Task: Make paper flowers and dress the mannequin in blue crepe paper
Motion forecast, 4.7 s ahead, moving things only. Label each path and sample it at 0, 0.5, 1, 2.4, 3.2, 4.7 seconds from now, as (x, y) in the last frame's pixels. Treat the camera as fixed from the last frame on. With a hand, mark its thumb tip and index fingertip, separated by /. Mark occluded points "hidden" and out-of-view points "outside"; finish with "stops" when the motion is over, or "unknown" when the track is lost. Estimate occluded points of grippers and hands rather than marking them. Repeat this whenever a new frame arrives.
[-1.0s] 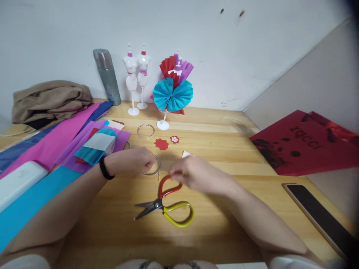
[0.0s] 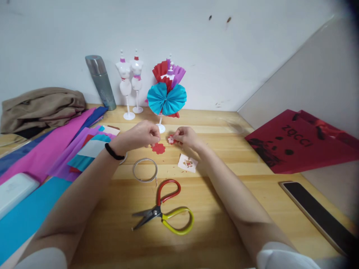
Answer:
red paper flower with white center: (171, 139) (176, 130) (176, 131) (175, 131) (176, 131) (179, 132)
left hand: (157, 142)/(156, 144) (171, 137)/(168, 141) (171, 137)/(167, 142) (169, 139)/(167, 146) (169, 138)/(167, 146) (172, 140)/(171, 145)
right hand: (169, 138)/(176, 138) (174, 128)/(177, 122) (172, 133)/(173, 126) (170, 135)/(171, 129) (170, 134)/(171, 130) (180, 122)/(177, 122)

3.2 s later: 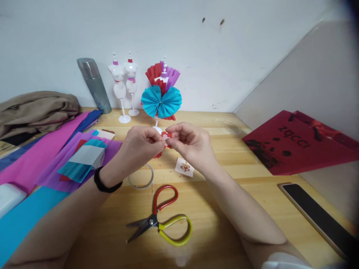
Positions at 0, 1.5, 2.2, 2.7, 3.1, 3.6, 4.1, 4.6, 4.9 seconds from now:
left hand: (163, 144)/(162, 152) (166, 146)/(165, 151) (167, 146)/(166, 149) (169, 142)/(168, 148) (164, 141)/(163, 149) (166, 143)/(167, 147) (165, 142)/(165, 148) (170, 136)/(169, 131) (171, 142)/(169, 145)
right hand: (164, 139)/(166, 134) (174, 127)/(172, 127) (163, 142)/(170, 141) (169, 139)/(172, 142) (172, 137)/(175, 142) (174, 137)/(176, 140) (174, 137)/(175, 139) (172, 138)/(174, 139) (171, 138)/(173, 140)

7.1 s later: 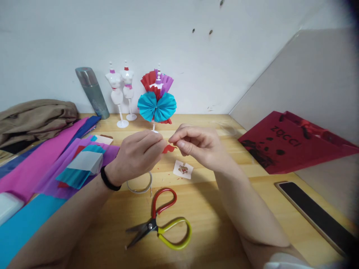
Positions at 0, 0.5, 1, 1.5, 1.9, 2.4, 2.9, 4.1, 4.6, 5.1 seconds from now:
red paper flower with white center: (168, 147) (168, 143) (169, 139) (167, 137) stops
left hand: (161, 146)/(167, 150) (162, 143)/(167, 146) (164, 140)/(167, 146) (166, 139)/(166, 146) (167, 141)/(165, 150) (168, 140)/(166, 147) (167, 141)/(167, 150) (168, 140)/(164, 145) (169, 137)/(163, 141) (166, 138)/(162, 144)
right hand: (174, 142)/(171, 145) (178, 152)/(166, 143) (163, 144)/(164, 139) (165, 140)/(169, 141) (166, 139)/(168, 137) (165, 140)/(171, 141) (164, 138)/(171, 143) (162, 140)/(170, 143) (167, 137)/(167, 136) (159, 138)/(169, 141)

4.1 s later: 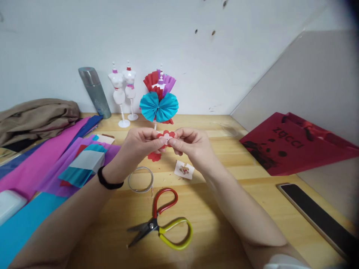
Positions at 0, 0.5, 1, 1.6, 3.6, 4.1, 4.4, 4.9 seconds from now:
red paper flower with white center: (167, 138) (165, 136) (167, 136) (167, 137) (141, 119) (150, 124) (156, 129) (158, 133)
left hand: (171, 140)/(166, 145) (172, 137)/(166, 141) (169, 138)/(164, 144) (168, 137)/(167, 144) (146, 120)/(141, 124) (155, 124)/(150, 128) (161, 132)/(159, 137) (162, 135)/(160, 139)
right hand: (165, 140)/(172, 143) (170, 137)/(169, 136) (162, 138)/(171, 141) (168, 137)/(174, 142) (139, 143)/(140, 143) (158, 130)/(159, 134) (161, 130)/(160, 136) (153, 136)/(161, 127)

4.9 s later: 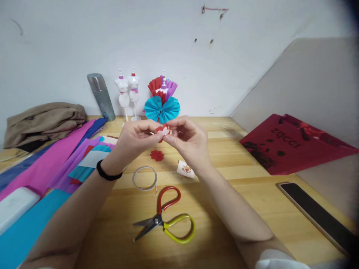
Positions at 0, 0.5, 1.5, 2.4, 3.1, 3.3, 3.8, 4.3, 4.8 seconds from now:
right hand: (160, 135)/(166, 128) (162, 138)/(168, 132) (169, 135)/(174, 136) (165, 134)/(170, 136) (164, 137)/(168, 137) (164, 137)/(169, 137) (157, 138)/(166, 138) (157, 140)/(163, 141) (157, 141)/(164, 139)

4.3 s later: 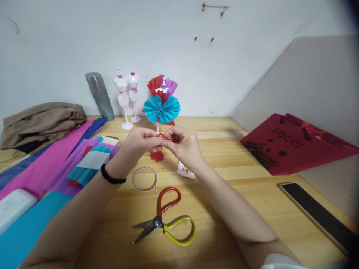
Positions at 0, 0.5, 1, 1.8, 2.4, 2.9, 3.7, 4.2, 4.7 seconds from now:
red paper flower with white center: (163, 138) (164, 137) (164, 135) (164, 133) (160, 118) (162, 113) (163, 111) stops
left hand: (166, 140)/(164, 145) (168, 136)/(165, 143) (169, 136)/(166, 142) (166, 135)/(167, 134) (145, 111)/(145, 100) (161, 111)/(155, 106) (162, 109)/(161, 109) stops
right hand: (156, 140)/(163, 142) (156, 142)/(164, 139) (158, 141)/(161, 132) (163, 134)/(167, 138) (161, 116)/(163, 118) (163, 113)/(166, 114) (163, 110)/(167, 112) stops

